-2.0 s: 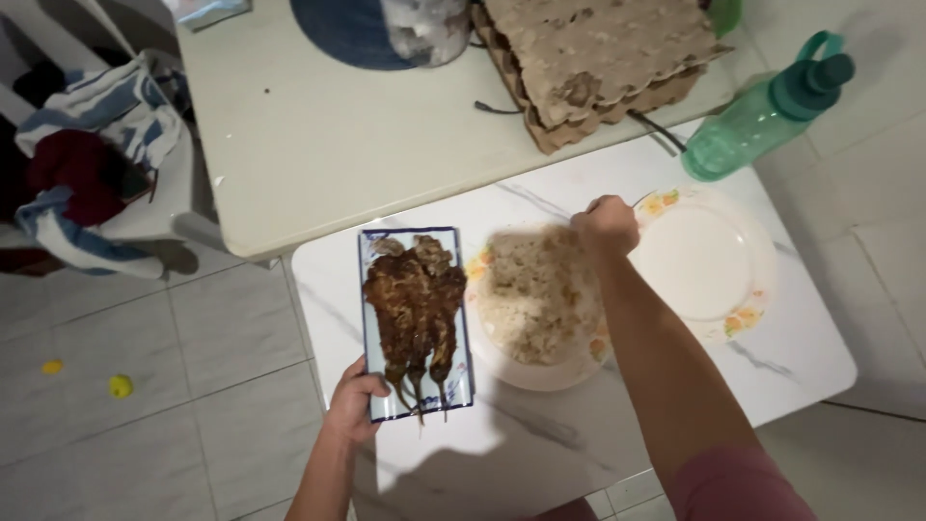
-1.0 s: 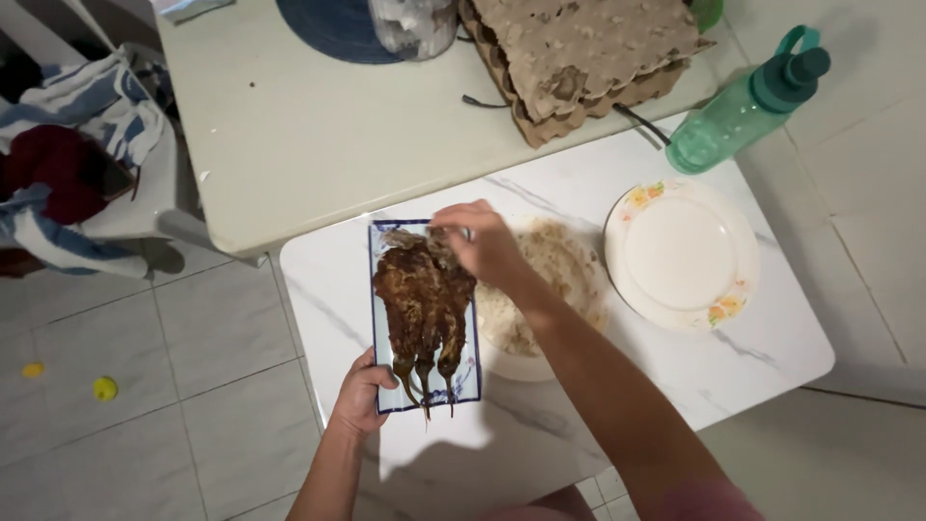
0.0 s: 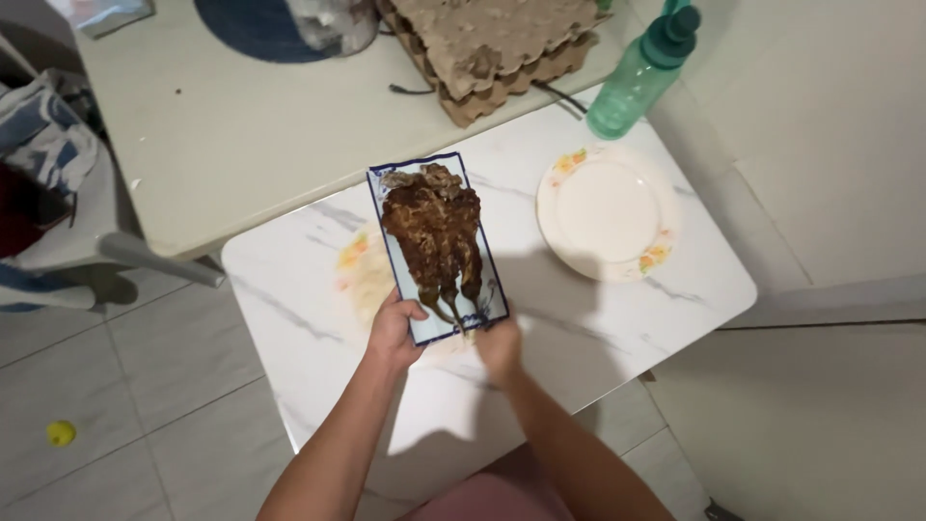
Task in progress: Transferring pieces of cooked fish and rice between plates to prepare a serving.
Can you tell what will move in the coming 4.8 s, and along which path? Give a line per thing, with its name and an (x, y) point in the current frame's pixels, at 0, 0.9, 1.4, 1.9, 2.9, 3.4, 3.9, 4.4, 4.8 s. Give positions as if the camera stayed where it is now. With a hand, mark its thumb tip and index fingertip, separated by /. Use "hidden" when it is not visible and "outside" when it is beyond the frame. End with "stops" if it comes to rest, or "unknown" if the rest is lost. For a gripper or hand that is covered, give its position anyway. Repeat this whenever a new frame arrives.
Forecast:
rectangular blue-rimmed dish of fried food: (437, 247) (492, 208) (480, 180) (457, 170) (471, 166) (465, 171) (521, 200) hidden hidden
floral plate heaped with rice: (412, 289) (391, 304) (391, 304) (391, 304) (391, 304) (391, 304) (391, 304) hidden hidden
left hand: (423, 313)/(426, 271) (490, 264)/(484, 234) (431, 220)/(450, 198) (400, 199)/(422, 182) (401, 191)/(390, 175) (396, 189)/(388, 174) (632, 348)/(624, 313) outside outside
right hand: (477, 314)/(484, 300) (546, 263)/(544, 249) (489, 266)/(490, 241) (434, 262)/(451, 238) (452, 255)/(449, 252) (513, 266)/(510, 263) (722, 401)/(709, 391) outside outside

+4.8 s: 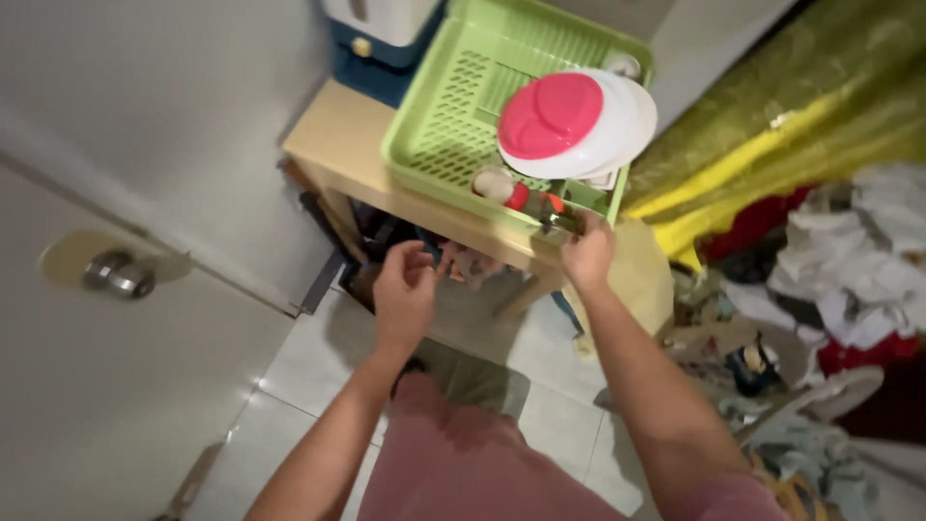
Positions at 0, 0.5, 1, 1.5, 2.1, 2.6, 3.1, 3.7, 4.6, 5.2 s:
translucent dish rack lid: hidden hidden outside outside outside (581, 90) (566, 91) (549, 71) (544, 94) (544, 94)
metal fork: hidden hidden hidden (591, 131) (554, 110) (485, 211) (509, 187) (536, 157) (506, 217) (393, 349)
metal spoon: hidden hidden hidden (598, 128) (548, 90) (475, 200) (500, 177) (525, 145) (497, 207) (385, 384)
metal spoon: hidden hidden hidden (580, 108) (545, 80) (472, 197) (497, 174) (522, 141) (495, 203) (373, 350)
left hand: (427, 265)/(418, 245) (448, 197)/(445, 180) (510, 211)/(509, 195) (613, 178)/(602, 159) (583, 106)/(586, 141) (501, 219)/(517, 225) (530, 197)/(538, 216) (565, 157)/(572, 184) (527, 219)/(534, 231) (417, 374)/(441, 364)
right hand: (575, 232)/(576, 212) (562, 237)/(561, 217) (561, 232)/(551, 220) (592, 141)/(588, 143) (731, 33)/(721, 30) (640, 185)/(643, 198) (649, 164)/(635, 153) (648, 143)/(629, 133) (656, 155)/(663, 149) (427, 341)/(420, 350)

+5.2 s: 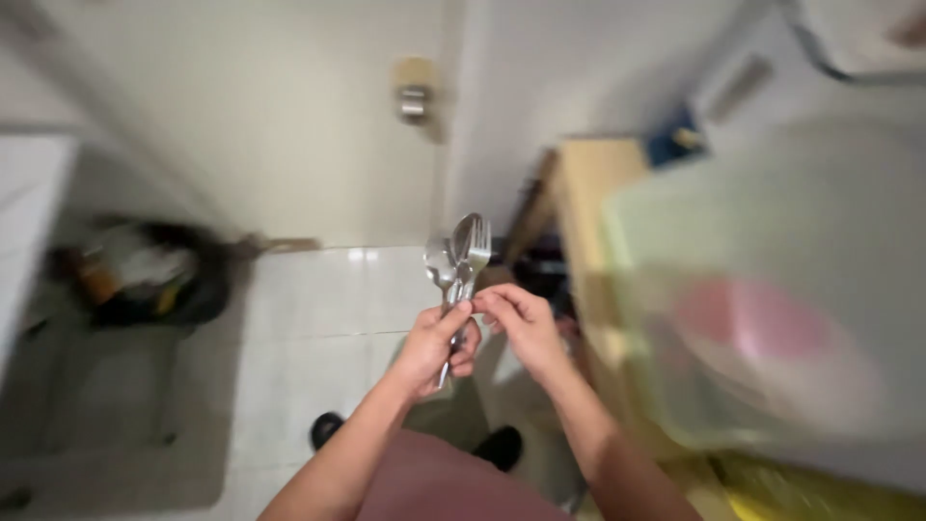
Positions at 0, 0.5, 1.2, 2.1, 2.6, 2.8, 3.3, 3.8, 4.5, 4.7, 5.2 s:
metal fork: (469, 275) (110, 308) outside outside outside outside outside stops
metal fork: (472, 272) outside outside outside outside outside outside outside outside outside outside
metal spoon: (443, 282) (59, 335) outside outside outside outside outside outside outside stops
metal spoon: (463, 258) (71, 303) outside outside outside outside outside outside outside outside outside
left hand: (464, 302)/(481, 319) (91, 346)/(135, 337) outside outside outside outside outside outside outside outside outside
right hand: (492, 297)/(482, 297) (97, 321)/(104, 334) outside outside outside outside outside outside outside outside outside

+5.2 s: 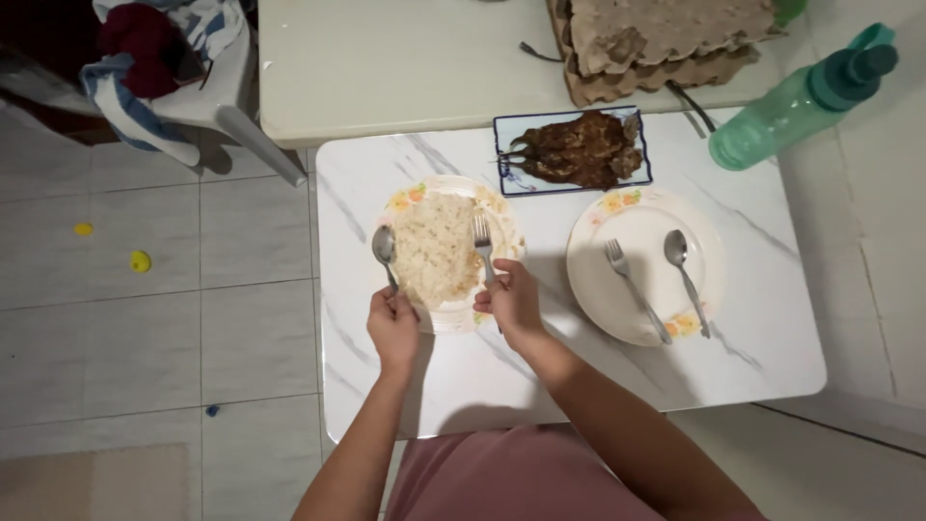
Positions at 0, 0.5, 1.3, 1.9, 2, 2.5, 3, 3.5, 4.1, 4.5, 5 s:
floral plate heaped with rice: (444, 253) (444, 253) (444, 253) (444, 253) (444, 253) (444, 253) (492, 252) (531, 249) (519, 243) (501, 237) (534, 250)
metal fork: (488, 263) (447, 262) (383, 265) (395, 281) (393, 280) (732, 319) stops
metal spoon: (389, 269) (391, 255) (488, 250) (520, 248) (522, 247) (526, 245) (649, 219) (578, 286) (651, 269) (650, 262) (692, 245)
left hand: (400, 294)/(402, 291) (395, 291)/(406, 296) (403, 270)/(412, 288) (406, 278)/(403, 295) (400, 279)/(393, 292) (386, 292)/(377, 276) (427, 286)/(445, 241) (483, 287)/(488, 244) (471, 287)/(481, 245) (459, 285)/(460, 240) (491, 291)/(495, 248)
right hand: (492, 284)/(492, 265) (468, 286)/(460, 276) (484, 272)/(479, 277) (517, 265)/(517, 268) (520, 264)/(520, 268) (526, 265)/(528, 261) (640, 246)/(634, 250) (597, 319)/(596, 300) (653, 304)/(653, 292) (644, 285)/(649, 286) (680, 272)/(686, 275)

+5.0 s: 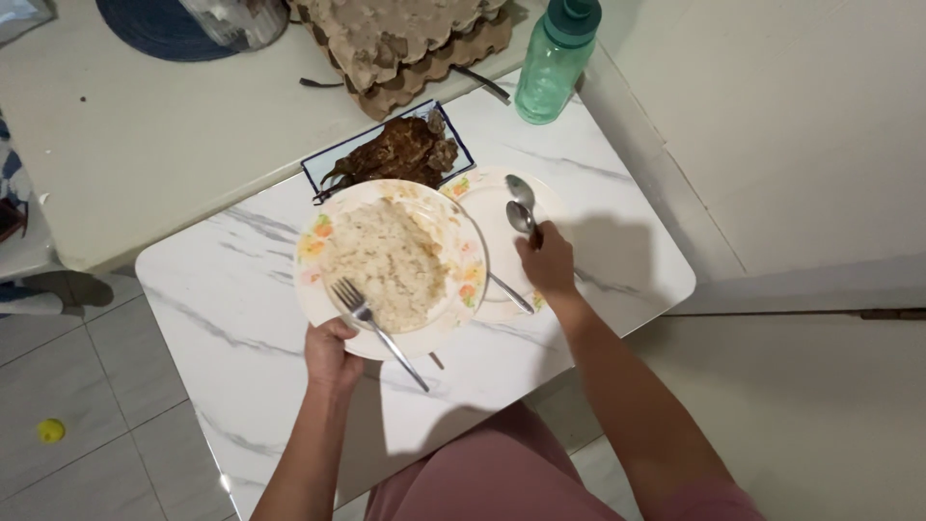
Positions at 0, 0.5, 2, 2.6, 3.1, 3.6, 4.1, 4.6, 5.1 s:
floral plate heaped with rice: (391, 269) (433, 257) (424, 275) (430, 279) (418, 276) (405, 264) (383, 261) stops
metal spoon: (528, 207) (467, 274) (489, 240) (462, 253) (499, 239) (470, 264) (510, 240) (507, 256) (525, 246)
left hand: (350, 332)/(344, 287) (394, 312)/(386, 270) (376, 329)/(371, 288) (380, 326)/(378, 283) (370, 326)/(364, 285) (362, 317)/(353, 273) (340, 317)/(330, 274) stops
right hand: (528, 235)/(535, 236) (501, 299)/(486, 285) (512, 268)/(504, 256) (489, 280)/(478, 261) (523, 263)/(514, 250) (503, 285)/(492, 273) (521, 263)/(523, 251) (526, 287)/(520, 271) (540, 277)/(539, 257)

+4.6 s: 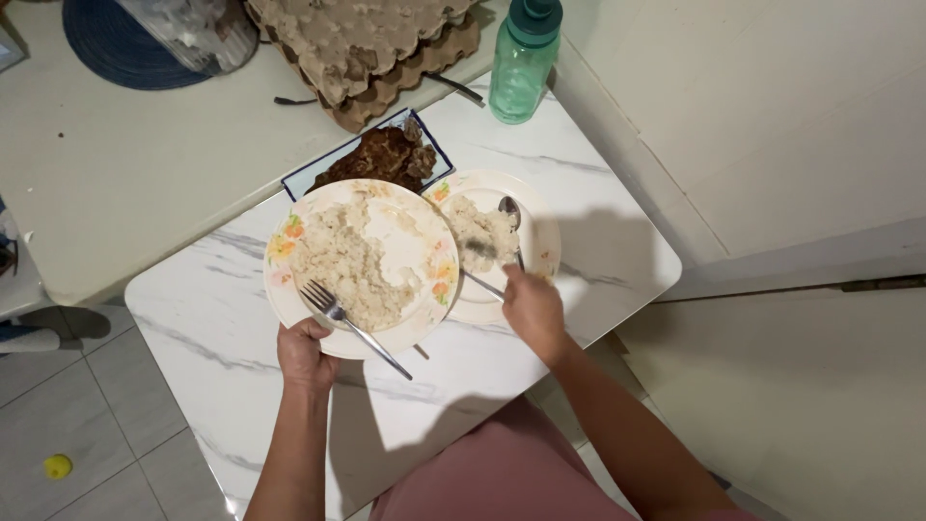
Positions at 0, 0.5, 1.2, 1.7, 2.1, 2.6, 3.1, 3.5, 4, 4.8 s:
floral plate heaped with rice: (362, 269) (367, 269) (365, 274) (361, 279) (371, 274) (407, 283) (407, 297) (394, 296) (369, 275) (365, 281)
metal spoon: (492, 258) (508, 246) (506, 244) (513, 220) (499, 250) (434, 223) (406, 249) (423, 251) (406, 289) (388, 293)
left hand: (323, 332)/(312, 287) (327, 331)/(317, 284) (326, 335)/(316, 293) (321, 342)/(311, 298) (329, 341)/(320, 294) (351, 339)/(355, 294) (341, 341)/(354, 296) (333, 352)/(342, 303) (324, 344)/(314, 294) (326, 349)/(313, 302)
right hand: (512, 287)/(506, 272) (526, 276)/(523, 257) (526, 266)/(528, 260) (532, 238)/(530, 233) (507, 267)/(523, 274) (471, 250)/(460, 241) (450, 262)/(433, 255) (463, 274)/(454, 266) (449, 314)/(435, 303) (430, 319)/(419, 304)

